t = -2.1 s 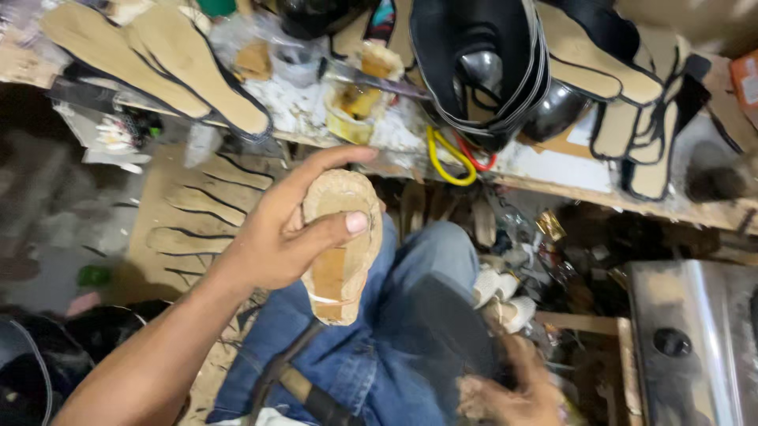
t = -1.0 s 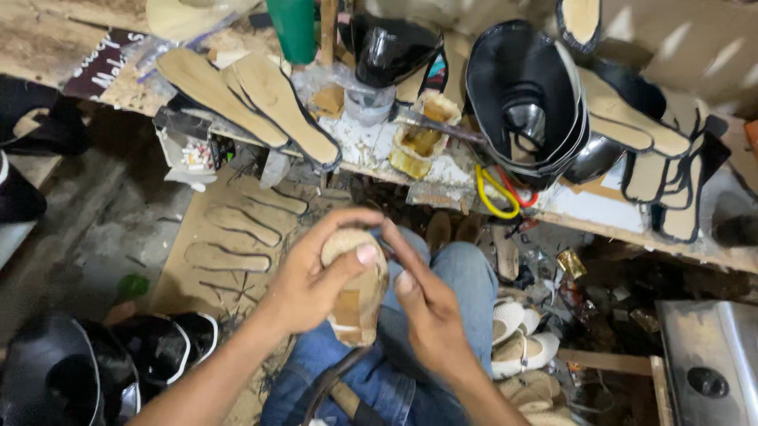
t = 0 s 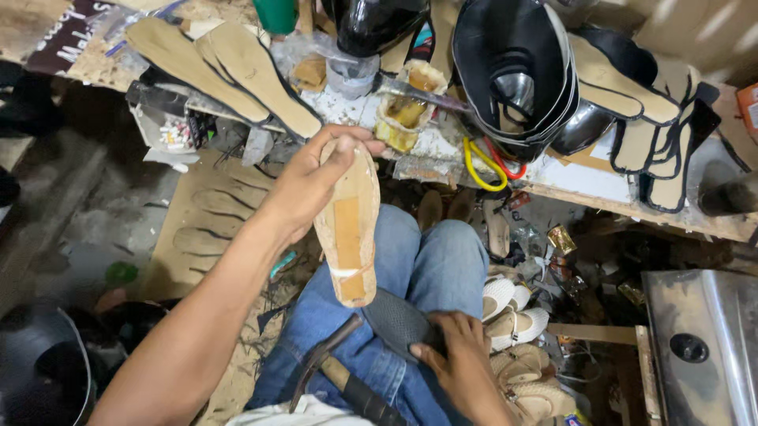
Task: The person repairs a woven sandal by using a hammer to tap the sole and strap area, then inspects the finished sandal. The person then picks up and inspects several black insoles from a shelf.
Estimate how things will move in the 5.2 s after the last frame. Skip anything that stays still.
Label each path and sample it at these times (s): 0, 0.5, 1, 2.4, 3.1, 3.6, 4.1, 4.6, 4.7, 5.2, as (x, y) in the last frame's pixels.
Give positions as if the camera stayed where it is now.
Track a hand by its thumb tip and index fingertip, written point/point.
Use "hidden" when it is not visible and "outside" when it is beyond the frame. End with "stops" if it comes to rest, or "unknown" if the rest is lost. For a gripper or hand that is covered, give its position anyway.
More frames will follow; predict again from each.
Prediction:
beige woven sandal on a shoe last: (348, 225) (352, 237) (327, 212) (321, 265) (349, 320) (350, 316) (366, 314) (336, 310) (319, 285) (344, 257)
black rubber outsole: (403, 325) (388, 283) (348, 274) (328, 224) (363, 362) (355, 384) (357, 395) (341, 386) (334, 359) (338, 284)
left hand: (355, 139)/(373, 134) (339, 174)/(383, 186) (304, 196)/(358, 207) (339, 210)/(329, 155) (336, 399)/(325, 350) (370, 365)/(360, 290) (391, 381)/(390, 296) (353, 324)/(347, 299) (335, 307)/(319, 284) (330, 293)/(320, 266)
right hand: (417, 346)/(432, 314) (390, 296)/(380, 280) (356, 287)/(344, 280) (338, 257)/(361, 210) (388, 331)/(396, 259) (378, 354)/(386, 313) (385, 344)/(397, 328) (346, 342)/(394, 299) (350, 337)/(391, 290) (345, 302)/(357, 274)

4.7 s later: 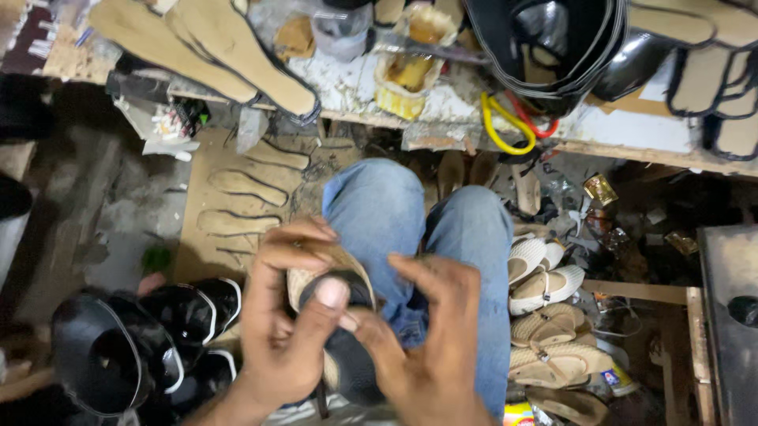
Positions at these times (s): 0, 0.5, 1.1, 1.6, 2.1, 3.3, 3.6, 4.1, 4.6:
beige woven sandal on a shoe last: (326, 272) (356, 234) (360, 216) (366, 209) (369, 251) (335, 280) (317, 342) (339, 373) (347, 386)
black rubber outsole: (346, 353) (352, 267) (360, 242) (361, 233) (375, 211) (368, 265) (352, 325) (377, 365) (380, 371)
cobbler's hammer with black grip: (355, 371) (355, 371) (355, 371) (355, 371) (355, 371) (355, 371) (413, 358) (493, 340) (462, 399)
left hand: (344, 296)/(324, 273) (344, 273)/(330, 246) (329, 229)/(322, 211) (312, 212)/(312, 199) (284, 207)/(303, 197) (301, 140)/(343, 123) (307, 202)/(358, 201) (343, 244)/(364, 254) (350, 249)/(366, 273)
right hand: (366, 320)/(405, 272) (361, 279)/(371, 250) (381, 249)/(386, 210) (426, 195)/(417, 207) (458, 221)/(428, 229) (359, 311)/(355, 262) (360, 358)/(350, 316) (461, 336)/(477, 310) (418, 409)/(418, 392)

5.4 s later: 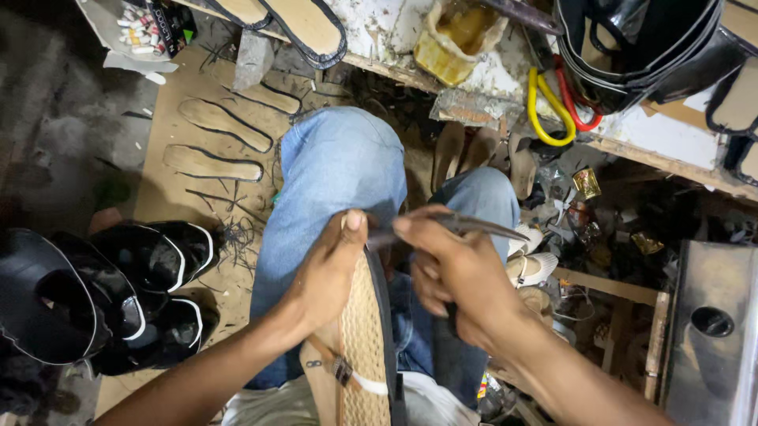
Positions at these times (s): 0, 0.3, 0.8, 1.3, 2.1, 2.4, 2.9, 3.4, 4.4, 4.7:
beige woven sandal on a shoe last: (355, 349) (341, 317) (408, 219) (384, 256) (335, 266) (314, 280) (344, 240) (351, 231) (361, 252) (361, 252)
black rubber outsole: (386, 337) (385, 316) (432, 211) (403, 250) (395, 312) (352, 285) (384, 247) (393, 242) (399, 261) (402, 259)
cobbler's hammer with black grip: (448, 231) (455, 239) (532, 299) (504, 310) (448, 384) (396, 401) (461, 398) (457, 295) (465, 324) (464, 287)
left hand: (355, 217)/(366, 235) (395, 252)/(382, 190) (445, 276)/(441, 175) (422, 283)/(423, 207) (372, 332)/(375, 258) (302, 286)/(363, 291) (374, 262)/(378, 255) (351, 272)/(343, 240) (362, 291)/(347, 248) (362, 290)/(355, 250)
right hand: (404, 227)/(417, 246) (439, 218)/(418, 212) (497, 263)/(490, 239) (439, 279)/(453, 262) (370, 356)/(413, 294) (362, 387)/(370, 349) (410, 376)/(409, 354) (430, 278)/(419, 272) (429, 314)/(418, 308) (431, 273)/(421, 271)

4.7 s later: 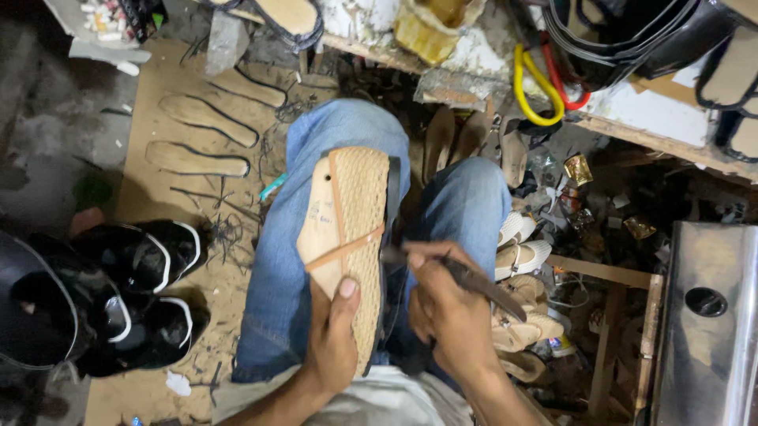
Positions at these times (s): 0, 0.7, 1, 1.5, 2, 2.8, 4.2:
beige woven sandal on a shoe last: (347, 243) (348, 241) (309, 303) (318, 321) (326, 312) (334, 318) (348, 293)
black rubber outsole: (390, 248) (395, 246) (351, 289) (362, 321) (367, 295) (379, 302) (404, 296)
cobbler's hammer with black grip: (452, 275) (427, 311) (387, 342) (442, 301) (435, 336) (469, 300) (518, 312)
left hand: (349, 282)/(342, 241) (350, 299)/(341, 251) (286, 240)/(317, 194) (295, 246)/(347, 192) (327, 238)/(351, 207) (344, 244)/(356, 228) (365, 328)/(368, 286)
right hand: (419, 262)/(409, 260) (379, 312)/(421, 236) (346, 367)/(365, 282) (408, 300)/(400, 276) (398, 324)/(374, 309) (428, 299)/(420, 281) (470, 310)/(462, 276)

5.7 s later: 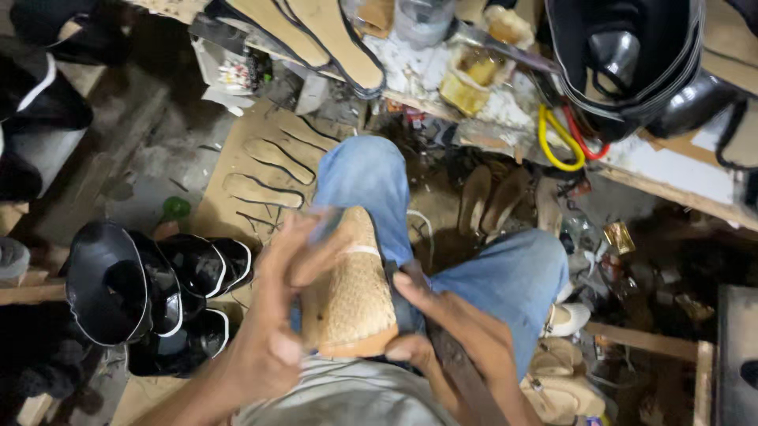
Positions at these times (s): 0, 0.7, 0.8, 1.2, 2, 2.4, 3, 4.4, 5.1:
beige woven sandal on a shoe last: (352, 290) (365, 240) (365, 236) (358, 229) (359, 227) (383, 237) (370, 232) (372, 253) (368, 273)
black rubber outsole: (397, 290) (409, 255) (408, 253) (397, 236) (393, 231) (419, 252) (402, 238) (396, 221) (378, 250)
cobbler's hammer with black grip: (450, 353) (486, 389) (470, 377) (464, 333) (457, 293) (458, 242) (459, 271) (451, 293) (512, 272)
left hand: (323, 311)/(322, 216) (372, 288)/(381, 259) (376, 288)/(382, 258) (363, 273)/(365, 248) (354, 262)/(366, 245) (372, 283)/(377, 262) (366, 274)/(375, 257) (347, 199)/(393, 207) (363, 192)/(386, 246)
right hand: (396, 348)/(412, 282) (443, 355)/(449, 329) (425, 344)/(425, 321) (426, 327)/(422, 309) (420, 294)/(414, 280) (422, 273)/(415, 278) (421, 261)/(417, 250) (421, 291)/(430, 239) (497, 287)/(470, 261)

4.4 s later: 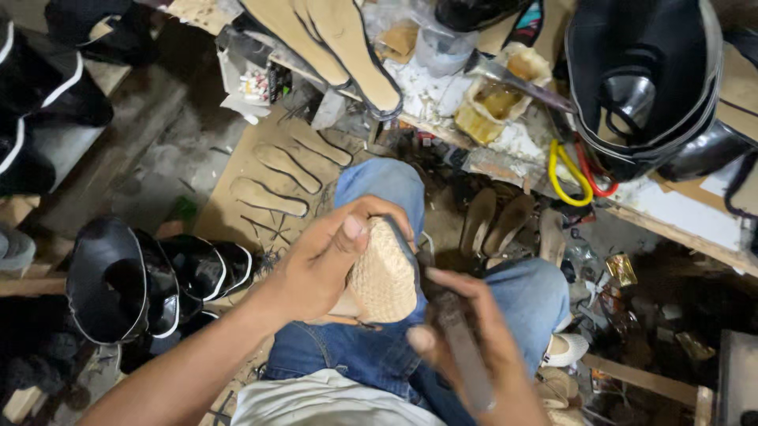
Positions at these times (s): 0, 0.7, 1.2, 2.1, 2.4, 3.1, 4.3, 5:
beige woven sandal on a shoe last: (379, 278) (373, 298) (347, 275) (350, 237) (352, 225) (470, 291) (406, 172) (383, 144)
black rubber outsole: (405, 248) (385, 275) (362, 256) (368, 212) (369, 206) (429, 304) (455, 170) (451, 133)
cobbler's hammer with black grip: (456, 329) (520, 316) (476, 312) (449, 283) (373, 340) (385, 355) (373, 337) outside
left hand: (360, 224)/(402, 233) (375, 218)/(392, 271) (319, 180)/(361, 235) (313, 107)/(353, 164) (312, 114)/(358, 144) (406, 197)/(413, 149) (419, 226)/(392, 168) (402, 203)/(363, 151)
right hand: (424, 320)/(436, 266) (502, 324)/(475, 293) (472, 311)/(444, 283) (477, 275)/(447, 304) (373, 357)/(392, 316) (508, 357)/(511, 305) (387, 367)/(396, 330) (662, 391)/(587, 381)

